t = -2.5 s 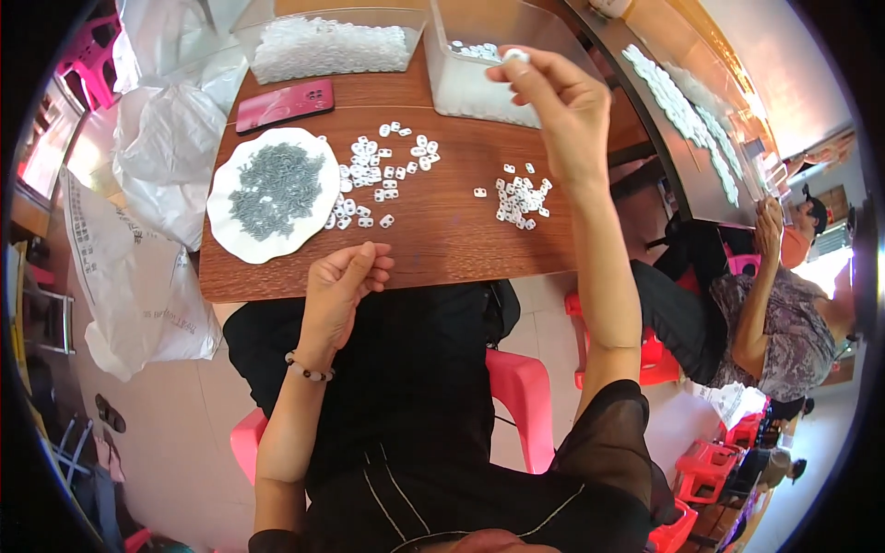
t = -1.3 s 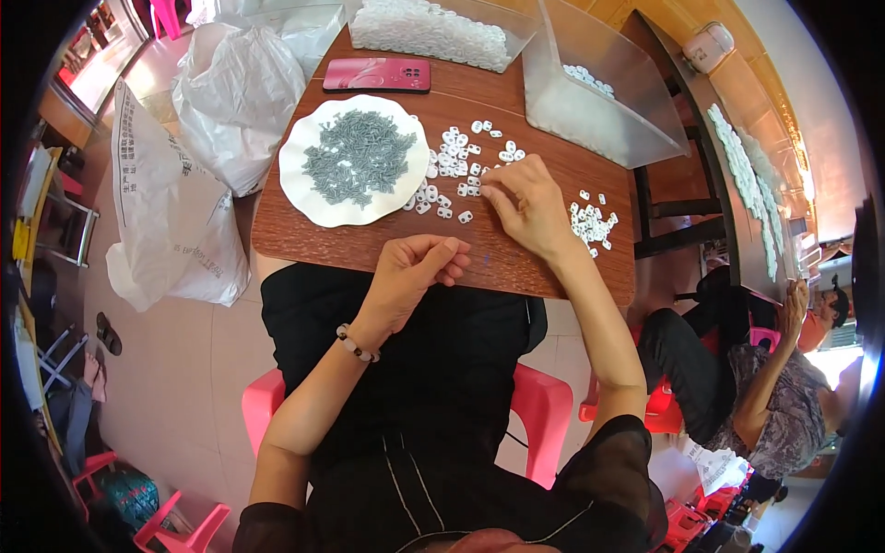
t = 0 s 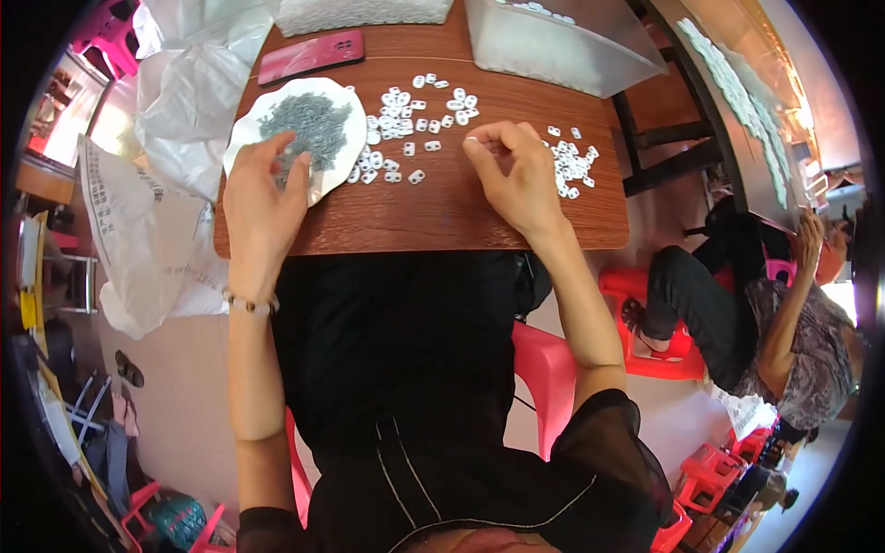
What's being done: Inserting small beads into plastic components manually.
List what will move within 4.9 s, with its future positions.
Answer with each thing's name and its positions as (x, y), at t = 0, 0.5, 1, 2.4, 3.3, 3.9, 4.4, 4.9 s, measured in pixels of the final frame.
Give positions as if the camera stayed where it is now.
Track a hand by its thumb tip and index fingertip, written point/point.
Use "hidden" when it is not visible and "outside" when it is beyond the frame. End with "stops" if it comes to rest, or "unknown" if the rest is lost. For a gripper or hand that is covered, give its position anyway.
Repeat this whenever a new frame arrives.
small white plastic insert: (472, 140) (444, 171) (431, 182) (399, 223) (396, 228) (403, 229) (401, 231) (399, 235)
pinch of small gray metal pins: hidden (300, 150) (284, 136) (383, 221) (385, 228) (394, 233) stops
left hand: (302, 156)/(292, 137) (298, 152)/(294, 152) (280, 140)/(282, 140) (370, 210)/(381, 243) (378, 229)/(390, 232) (385, 234)/(395, 241) (391, 239)/(396, 247) (393, 242)/(396, 248)
right hand: (473, 145)/(477, 142) (447, 178)/(451, 170) (434, 187)/(439, 181) (406, 224)/(402, 209) (402, 234)/(398, 221) (409, 225)/(405, 221) (409, 228)/(407, 221) (407, 235)/(404, 228)

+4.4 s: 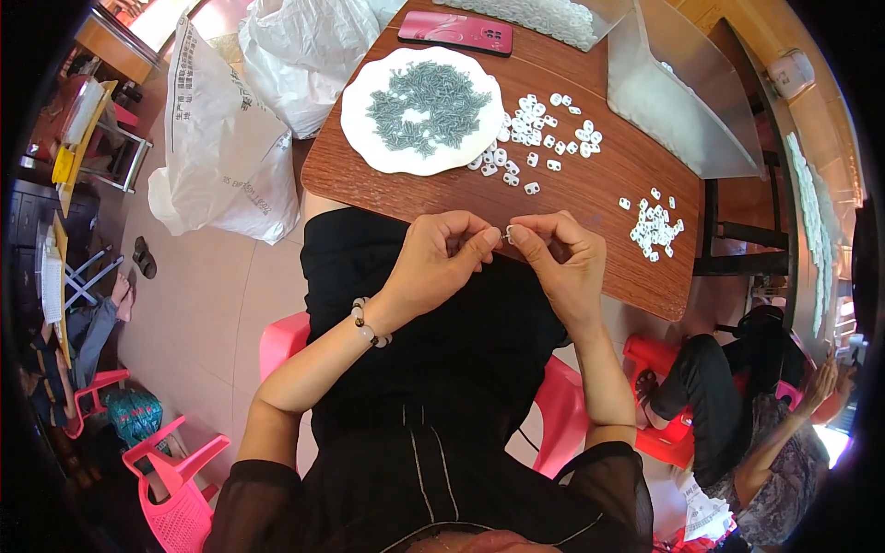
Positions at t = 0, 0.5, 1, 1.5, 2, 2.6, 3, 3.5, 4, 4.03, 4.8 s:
small white plastic insert: (509, 234) (504, 237) (501, 238) (510, 228) (506, 231) (505, 232) (560, 212) (583, 217) (570, 209) (570, 210) (560, 194)
pinch of small gray metal pins: (502, 235) (500, 238) (497, 239) (500, 229) (501, 233) (500, 233) (551, 213) (571, 218) (560, 209) (561, 210) (547, 216)
left hand: (497, 237)/(495, 246) (497, 241)/(494, 247) (492, 240)/(488, 247) (487, 221)/(497, 236) (496, 233)/(499, 235) (495, 234)/(498, 236) (526, 187)/(531, 173) (581, 140)/(580, 128) (557, 146)/(549, 138) (559, 147)/(551, 138) (473, 162)/(480, 154)
right hand: (518, 234)/(517, 227) (512, 239)/(510, 231) (508, 240)/(507, 233) (519, 230)/(517, 222) (516, 230)/(512, 230) (513, 232)/(513, 232) (568, 215)/(566, 212) (593, 221)/(587, 214) (578, 212)/(575, 209) (579, 213)/(576, 210) (569, 203)/(566, 191)

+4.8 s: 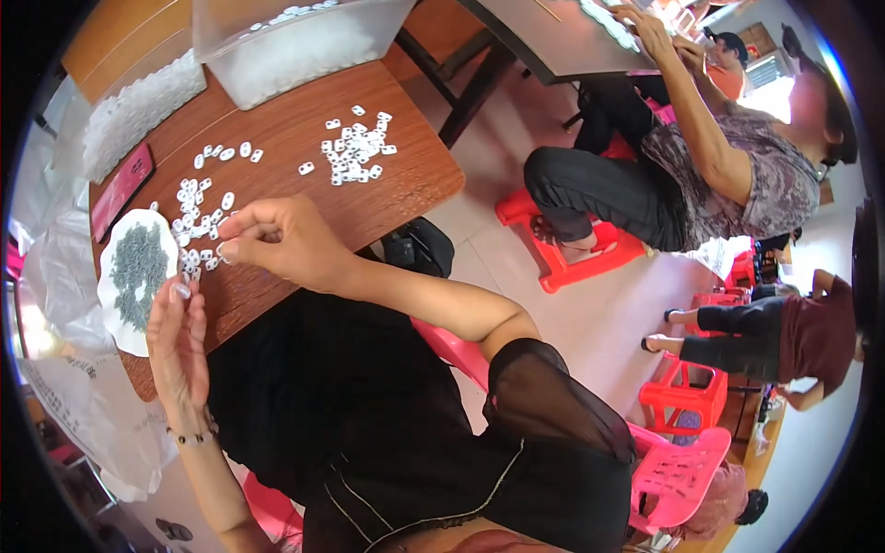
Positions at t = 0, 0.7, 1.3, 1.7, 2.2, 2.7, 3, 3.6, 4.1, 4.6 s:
small white plastic insert: (221, 252) (239, 283) (238, 307) (239, 308) (238, 315) (237, 327) (237, 331) (240, 345) hidden hidden
white oval two-hole plastic housing: (181, 289) (216, 314) (223, 317) (227, 318) (233, 318) (232, 328) (233, 333) (236, 345) (241, 352) (241, 356)
pinch of small gray metal pins: (236, 272) (232, 288) (232, 311) (234, 312) hidden hidden hidden hidden hidden hidden
left hand: (173, 295)/(180, 276) (204, 324)/(218, 304) (211, 325)/(224, 309) (216, 326)/(227, 310) (223, 326)/(231, 311) (217, 337)/(234, 323) (219, 340)/(237, 333) (224, 350)/(243, 340) (230, 358)/(245, 344) (237, 358)/(249, 345)
right hand: (229, 252)/(228, 240) (243, 277)/(248, 280) (238, 303)/(246, 302) (238, 304)/(247, 302) (239, 311)/(248, 308) (239, 329)/(232, 310) (238, 346)/(215, 315) (245, 365)/(223, 338) (251, 375)/(225, 341) (244, 383)/(220, 350)

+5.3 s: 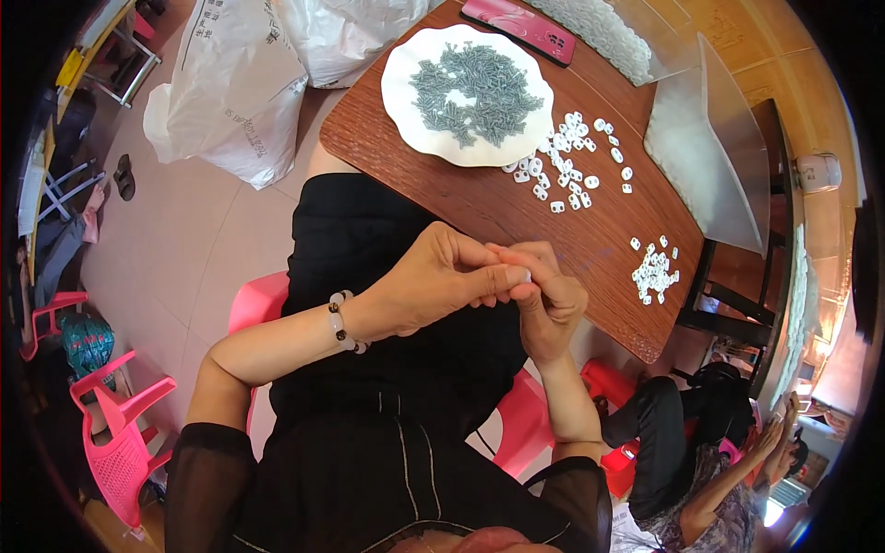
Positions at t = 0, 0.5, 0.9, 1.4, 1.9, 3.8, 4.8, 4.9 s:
white oval two-hole plastic housing: (526, 275) (521, 261) (516, 266) (518, 261) (518, 252) (520, 232) hidden hidden
left hand: (519, 273)/(520, 291) (512, 251)/(516, 269) (512, 257)/(515, 272) (511, 254)/(513, 271) (508, 247)/(513, 265) (504, 233)/(518, 251) stops
right hand: (515, 294)/(503, 252) (537, 280)/(507, 225) (532, 271)/(500, 236) (534, 266)/(500, 231) (509, 275)/(512, 221) (521, 245)/(523, 211) (777, 181)/(783, 171) (775, 177)/(780, 170)

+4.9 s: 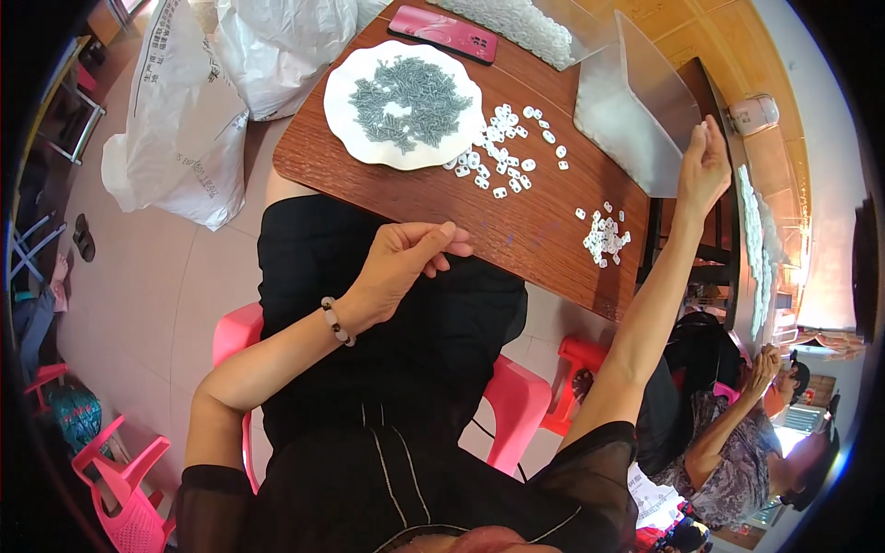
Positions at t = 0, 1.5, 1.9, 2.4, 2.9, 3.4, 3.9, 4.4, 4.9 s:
white two-hole plastic piece: hidden hidden (503, 219) (461, 245) (470, 262) (490, 239) (479, 247) (479, 200) (420, 120)
left hand: (449, 228)/(464, 239) (451, 237)/(462, 251) (458, 243)/(465, 247) (458, 248)/(456, 249) (461, 254)/(467, 266) (406, 137)/(404, 124) (404, 123)/(396, 120) (414, 102)/(414, 113) (413, 112)/(414, 115)
right hand: (704, 126)/(709, 119) (536, 189)/(541, 185) (512, 215)/(505, 215) (471, 244)/(468, 237) (470, 265)/(471, 247) (493, 241)/(488, 237) (480, 248)/(479, 245) (484, 199)/(479, 190) (423, 124)/(424, 128)

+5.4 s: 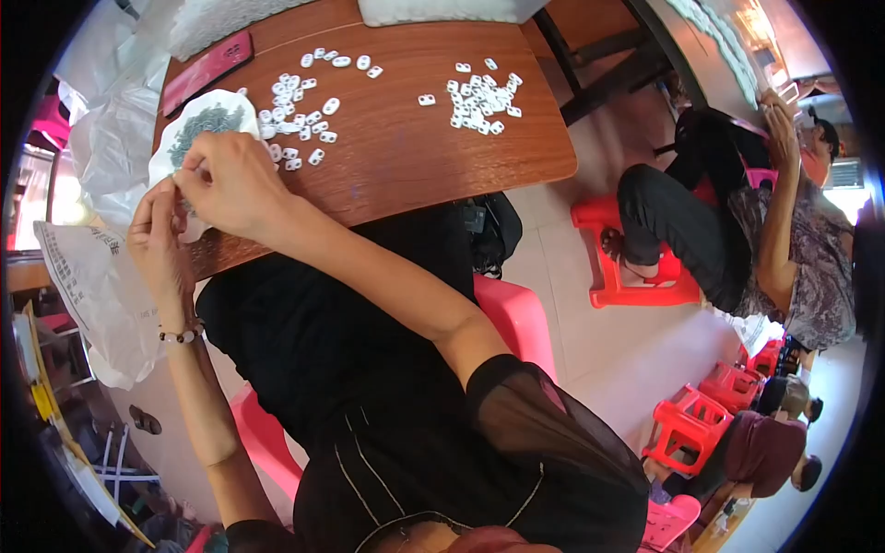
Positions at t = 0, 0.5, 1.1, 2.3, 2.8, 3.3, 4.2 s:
left hand: (165, 187)/(176, 178) (160, 186)/(174, 184) (154, 192)/(169, 179) (169, 178)/(174, 168) (156, 193)/(172, 185) (153, 232)/(167, 217) (205, 216)/(201, 211)
right hand: (185, 172)/(197, 170) (179, 171)/(192, 172) (177, 177)/(189, 176) (175, 173)/(185, 165) (178, 181)/(188, 172) (176, 226)/(185, 212) (208, 198)/(214, 205)

